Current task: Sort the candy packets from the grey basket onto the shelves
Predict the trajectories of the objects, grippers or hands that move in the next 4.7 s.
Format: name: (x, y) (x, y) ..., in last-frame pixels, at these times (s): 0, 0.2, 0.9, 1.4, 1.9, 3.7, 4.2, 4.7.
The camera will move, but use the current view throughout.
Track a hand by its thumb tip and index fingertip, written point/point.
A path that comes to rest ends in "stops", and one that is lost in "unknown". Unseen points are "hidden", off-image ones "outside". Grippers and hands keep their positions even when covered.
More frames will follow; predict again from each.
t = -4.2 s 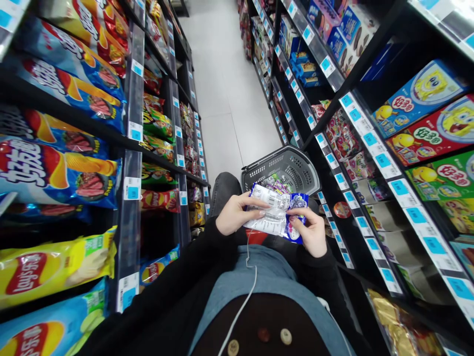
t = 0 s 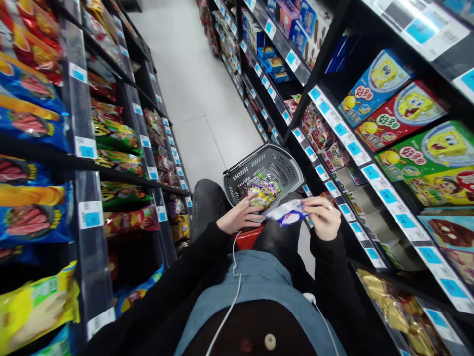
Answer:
purple and white candy packet: (287, 212) (268, 233) (262, 216) (262, 215) (260, 203) (254, 206) stops
left hand: (250, 203)/(258, 196) (255, 219)/(269, 201) (251, 222)/(253, 211) (251, 221)/(251, 220) (249, 206)/(232, 172) (215, 216)/(194, 206) (215, 216)/(194, 206) (247, 207)/(246, 199)
right hand: (307, 209)/(301, 212) (287, 217)/(286, 221) (273, 214)/(268, 212) (274, 215)/(270, 217) (267, 203)/(269, 187) unknown

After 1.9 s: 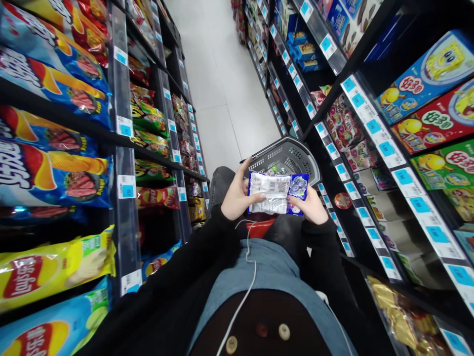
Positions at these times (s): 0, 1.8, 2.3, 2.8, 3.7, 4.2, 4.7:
purple and white candy packet: (278, 194) (267, 197) (267, 197) (267, 197) hidden hidden hidden
purple and white candy packet: hidden hidden hidden (331, 195) (271, 200) (276, 204) (275, 203)
left hand: (269, 194)/(254, 159) (230, 201)/(212, 190) (230, 201)/(212, 190) (263, 196)/(262, 189) (262, 202)/(264, 184) (267, 205)/(266, 200) (262, 201)/(257, 198)

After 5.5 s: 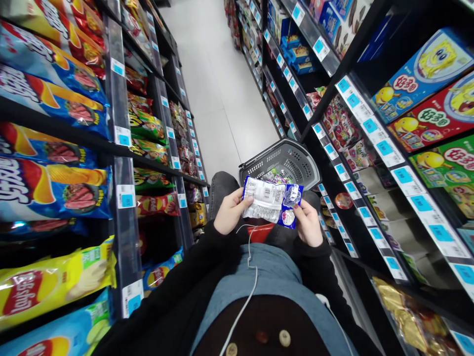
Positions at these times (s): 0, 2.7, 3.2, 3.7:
left hand: (255, 198)/(257, 190) (231, 203)/(212, 193) (231, 204)/(212, 193) (264, 197)/(266, 197)

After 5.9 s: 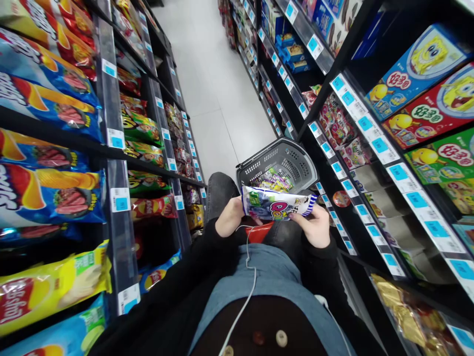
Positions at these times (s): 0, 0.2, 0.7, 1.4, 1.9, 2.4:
purple and white candy packet: (278, 205) (267, 219) (273, 216) (274, 214) (274, 213) (271, 209)
left hand: (235, 198)/(260, 202) (253, 200)/(275, 206) (258, 223)/(262, 200) (263, 218)/(264, 205) (262, 216)/(260, 214) (255, 206)/(247, 190)
right hand: (289, 213)/(290, 210) (293, 220)/(285, 222) (302, 224)/(298, 193) (285, 217)/(281, 214) (290, 221)/(280, 219) (285, 213)/(292, 197)

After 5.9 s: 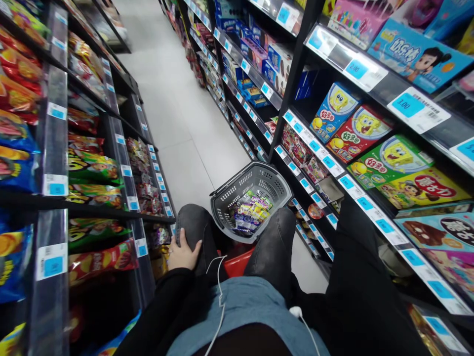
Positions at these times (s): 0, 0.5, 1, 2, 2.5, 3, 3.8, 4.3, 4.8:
pair of purple and white candy packets: hidden hidden hidden (270, 258) (258, 238) (261, 230) (262, 223) (258, 224) (258, 223)
left hand: (199, 239)/(181, 230) (200, 238)/(181, 229) (202, 238)/(188, 228) (261, 266)/(266, 250) (253, 221)/(260, 234) (255, 230)/(258, 226) (256, 223)/(255, 211) unknown

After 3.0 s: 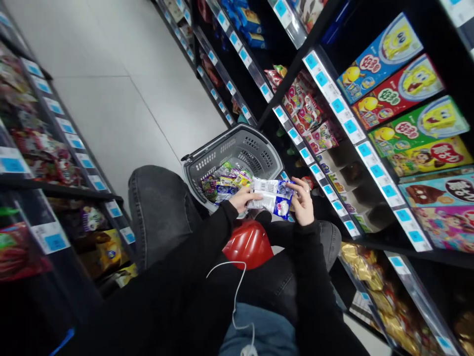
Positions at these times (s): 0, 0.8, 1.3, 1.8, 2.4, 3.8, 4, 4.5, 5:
pair of purple and white candy packets: (272, 197) (264, 192) (258, 194) (259, 192) (264, 193) (250, 179) (256, 181) (253, 187) (263, 188)
left hand: (264, 198)/(264, 194) (257, 192)/(254, 178) unknown
right hand: (292, 196)/(283, 189) (271, 199)/(267, 195) (270, 201)/(266, 197) (269, 198)/(275, 199) (279, 195)/(281, 184) (258, 188)/(254, 190) (276, 180)/(268, 182) (269, 193)/(263, 193) (276, 190)/(274, 180)

